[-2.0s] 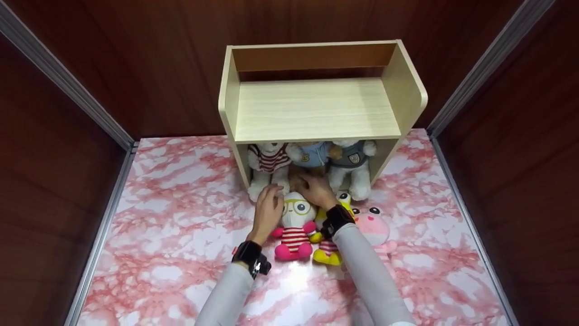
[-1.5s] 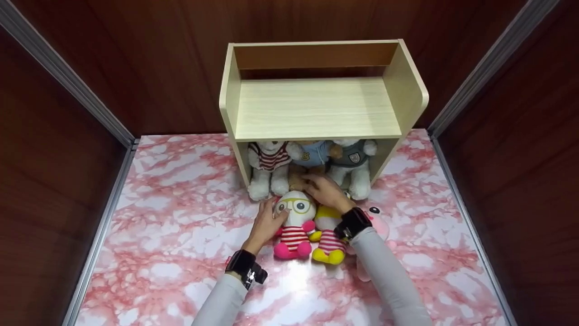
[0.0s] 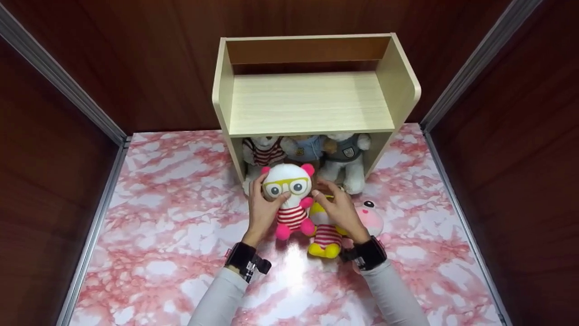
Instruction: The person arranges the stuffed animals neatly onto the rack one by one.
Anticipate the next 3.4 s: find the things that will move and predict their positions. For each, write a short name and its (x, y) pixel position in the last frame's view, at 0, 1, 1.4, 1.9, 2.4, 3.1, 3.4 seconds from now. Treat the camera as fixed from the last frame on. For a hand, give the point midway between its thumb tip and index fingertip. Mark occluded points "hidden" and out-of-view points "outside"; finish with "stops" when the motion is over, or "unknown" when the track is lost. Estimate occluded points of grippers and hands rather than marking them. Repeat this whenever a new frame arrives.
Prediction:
white and pink panda plush with yellow glasses: (290, 199) (296, 193) (301, 189) (322, 163) (343, 134) (362, 75) hidden
left hand: (284, 180) (290, 174) (284, 170) (274, 175) (271, 176) (267, 179) unknown
right hand: (320, 183) (308, 196) (315, 192) (336, 174) (355, 146) (374, 90) unknown

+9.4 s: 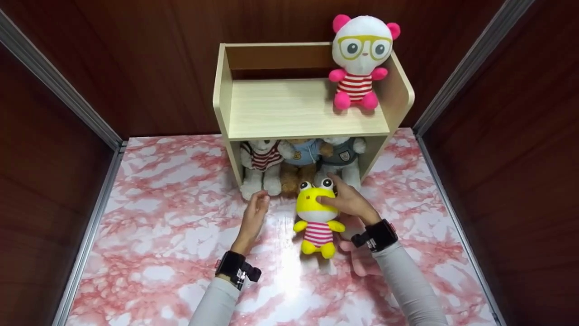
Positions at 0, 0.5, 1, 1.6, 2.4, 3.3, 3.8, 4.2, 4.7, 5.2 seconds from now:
yellow frog plush in striped shirt: (318, 217) (311, 207) (305, 206) (300, 205) (300, 194) (306, 180) (309, 162) (313, 133) (315, 99) (310, 74)
left hand: (273, 193) (290, 200) (294, 193) (294, 191) (290, 182) (277, 181) (268, 187) stops
right hand: (327, 183) (324, 176) (319, 176) (319, 177) (312, 192) (318, 182) (321, 162) (326, 135) (328, 101) (323, 77)

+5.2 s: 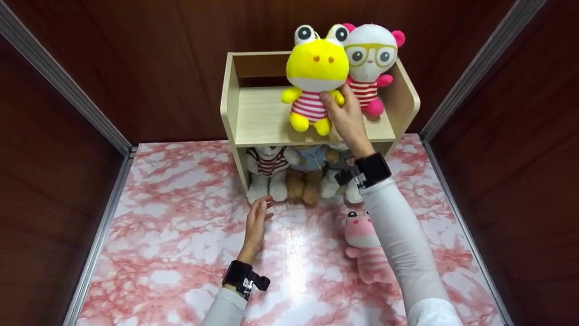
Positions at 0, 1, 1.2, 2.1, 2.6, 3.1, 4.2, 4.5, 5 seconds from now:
pink frog plush: (365, 246) (365, 246) (365, 246) (365, 246) (365, 246) (365, 246) (356, 233) (346, 221) (330, 203)
left hand: (272, 197) (276, 199) (275, 199) (277, 200) (272, 198) (271, 198) (271, 198) (276, 196) (296, 202)
right hand: (328, 85) (329, 74) (336, 75) (360, 140) (355, 176) (366, 199) (357, 207) (351, 196) (343, 179)

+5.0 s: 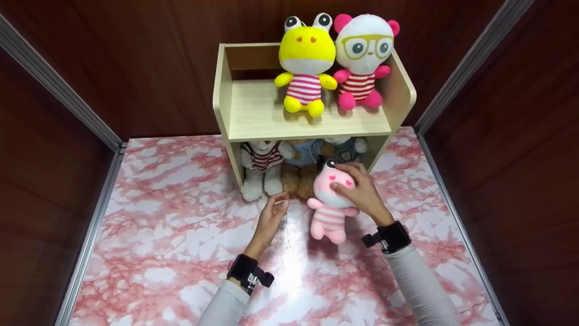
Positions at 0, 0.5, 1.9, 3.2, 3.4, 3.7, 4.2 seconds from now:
pink frog plush: (332, 201) (316, 197) (293, 175) (257, 77) (257, 67) (257, 67) hidden
left hand: (292, 197) (311, 204) (290, 181) (252, 89) (251, 81) (246, 79) unknown
right hand: (339, 173) (320, 171) (327, 169) (325, 177) stops

